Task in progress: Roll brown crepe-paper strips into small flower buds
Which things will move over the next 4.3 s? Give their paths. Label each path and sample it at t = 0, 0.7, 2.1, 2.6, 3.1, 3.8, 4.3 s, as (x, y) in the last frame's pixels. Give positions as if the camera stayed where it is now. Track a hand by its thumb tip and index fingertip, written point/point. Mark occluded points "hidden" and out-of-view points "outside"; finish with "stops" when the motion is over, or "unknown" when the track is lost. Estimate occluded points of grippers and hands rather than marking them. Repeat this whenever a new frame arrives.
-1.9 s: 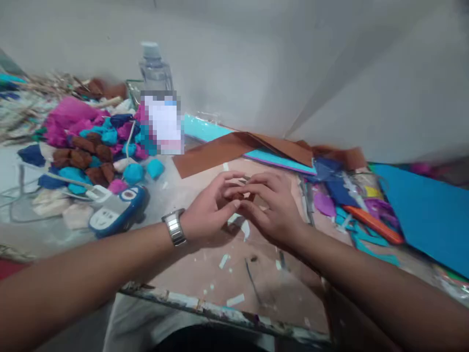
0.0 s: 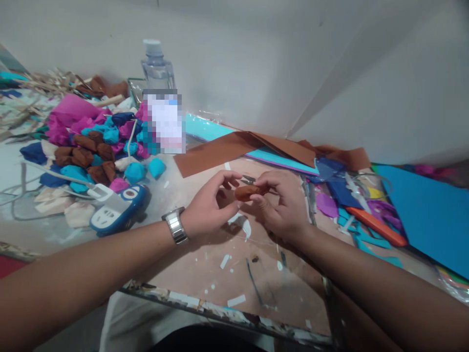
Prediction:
left hand: (242, 203)/(242, 180) (245, 200)/(249, 188) (241, 194)/(241, 183) (241, 203)/(250, 178) (241, 210)/(252, 183) (241, 200)/(246, 178) (238, 192)/(242, 184)
right hand: (251, 196)/(253, 188) (240, 203)/(242, 194) (246, 194)/(247, 194) (243, 197)/(244, 190) (245, 201)/(242, 194) (244, 200)/(244, 193) (244, 198)/(246, 193)

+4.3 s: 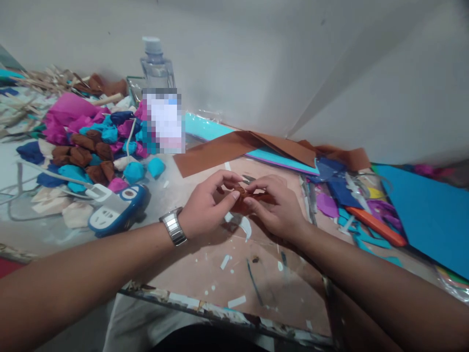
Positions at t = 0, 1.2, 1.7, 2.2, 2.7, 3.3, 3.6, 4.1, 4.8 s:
brown crepe-paper bud: (244, 198) (245, 204) (244, 207) (243, 212) (242, 215) (248, 206) (248, 207) (246, 209) (246, 214)
left hand: (239, 192)/(243, 183) (241, 191)/(244, 184) (241, 194)/(247, 184) (243, 197)/(248, 183) (245, 197)/(250, 184) (247, 196)/(235, 178) (247, 199)/(238, 176) (241, 185)/(237, 178) (247, 192)/(243, 186)
right hand: (244, 198)/(246, 193) (245, 197)/(248, 195) (244, 198)/(247, 193) (244, 202)/(238, 193) (244, 207)/(237, 196) (255, 187)/(255, 180) (257, 186)/(254, 179) (250, 191)/(246, 184) (243, 201)/(248, 200)

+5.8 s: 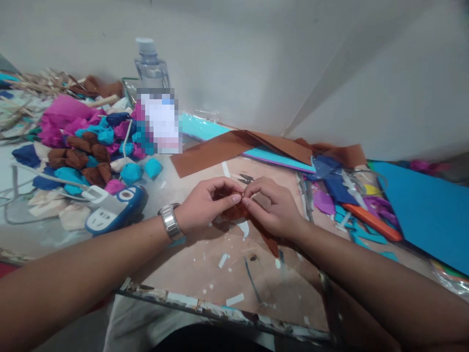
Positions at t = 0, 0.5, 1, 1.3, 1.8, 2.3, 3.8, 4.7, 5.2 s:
brown crepe-paper bud: (239, 211) (237, 210) (236, 210) (246, 201) (247, 200) (246, 200) (239, 200) (241, 200) (242, 204)
left hand: (245, 197)/(244, 195) (244, 195)/(243, 197) (247, 197)/(243, 183) (232, 176)/(225, 187) (237, 180)/(226, 188) (232, 178)/(225, 188) (239, 190)/(241, 192) (240, 194)/(241, 187) (244, 199)/(246, 190)
right hand: (245, 199)/(245, 201) (241, 199)/(245, 200) (243, 203)/(232, 196) (252, 188)/(248, 180) (255, 186)/(251, 178) (254, 189)/(249, 182) (240, 199)/(243, 199) (242, 196)/(245, 197) (241, 196)/(246, 197)

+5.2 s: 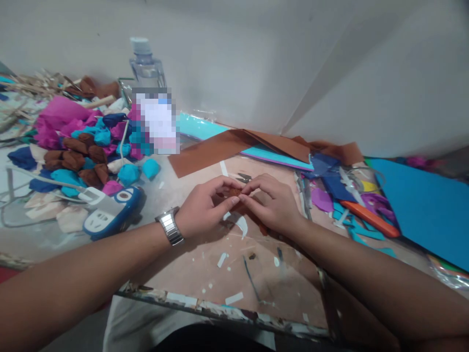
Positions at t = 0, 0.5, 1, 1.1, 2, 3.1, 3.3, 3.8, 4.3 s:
brown crepe-paper bud: (240, 203) (238, 198) (236, 196) (235, 196) (237, 197) (236, 192) (235, 193) (236, 198) (238, 197)
left hand: (242, 198)/(244, 189) (235, 193)/(236, 187) (238, 199)/(241, 192) (240, 202)/(242, 194) (234, 202)/(246, 178) (237, 195)/(241, 179) (235, 191)/(239, 188) (237, 195)/(241, 190) (237, 192)/(240, 186)

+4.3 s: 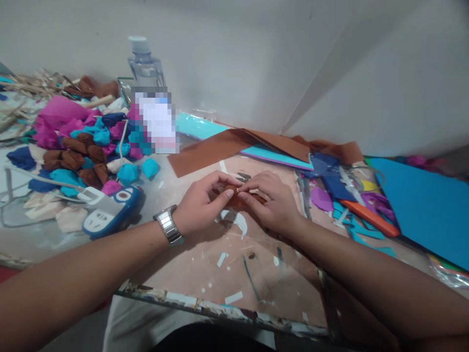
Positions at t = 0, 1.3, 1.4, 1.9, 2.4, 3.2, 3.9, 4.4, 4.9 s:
brown crepe-paper bud: (237, 197) (242, 196) (244, 196) (238, 195) (241, 199) (233, 175) (232, 181) (241, 185) (236, 202)
left hand: (236, 192)/(239, 186) (236, 195)/(240, 179) (236, 195)/(240, 186) (232, 191)/(237, 185) (239, 195)/(243, 187) (231, 184)/(223, 181) (233, 193)/(231, 183) (236, 195)/(231, 186) (236, 197)/(238, 189)
right hand: (239, 193)/(240, 194) (236, 197)/(239, 191) (236, 197)/(239, 191) (238, 195)/(240, 193) (238, 194)/(243, 194) (245, 188)/(251, 184) (251, 183)/(252, 189) (238, 196)/(245, 173) (237, 196)/(239, 194)

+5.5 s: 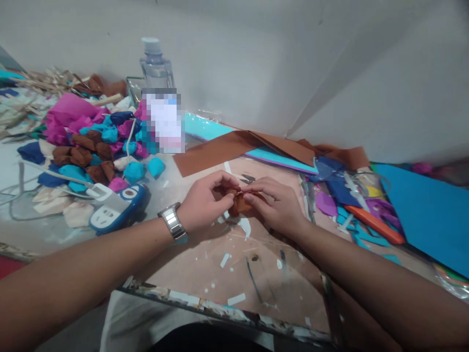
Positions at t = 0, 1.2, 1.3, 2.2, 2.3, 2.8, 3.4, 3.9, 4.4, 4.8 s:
brown crepe-paper bud: (240, 203) (243, 205) (243, 204) (241, 205) (241, 205) (239, 204) (240, 205) (245, 185) stops
left hand: (234, 197)/(240, 188) (240, 202)/(243, 188) (240, 202)/(242, 189) (238, 201)/(238, 185) (238, 201)/(238, 186) (241, 201)/(239, 184) (244, 201)/(240, 180) (238, 182)/(230, 187) (241, 185)/(234, 191) (236, 184)/(227, 183)
right hand: (243, 195)/(240, 193) (242, 198)/(246, 199) (242, 198)/(247, 198) (242, 196)/(244, 200) (242, 197)/(244, 201) (241, 198)/(237, 190) (242, 203)/(233, 195) (250, 188)/(253, 176) stops

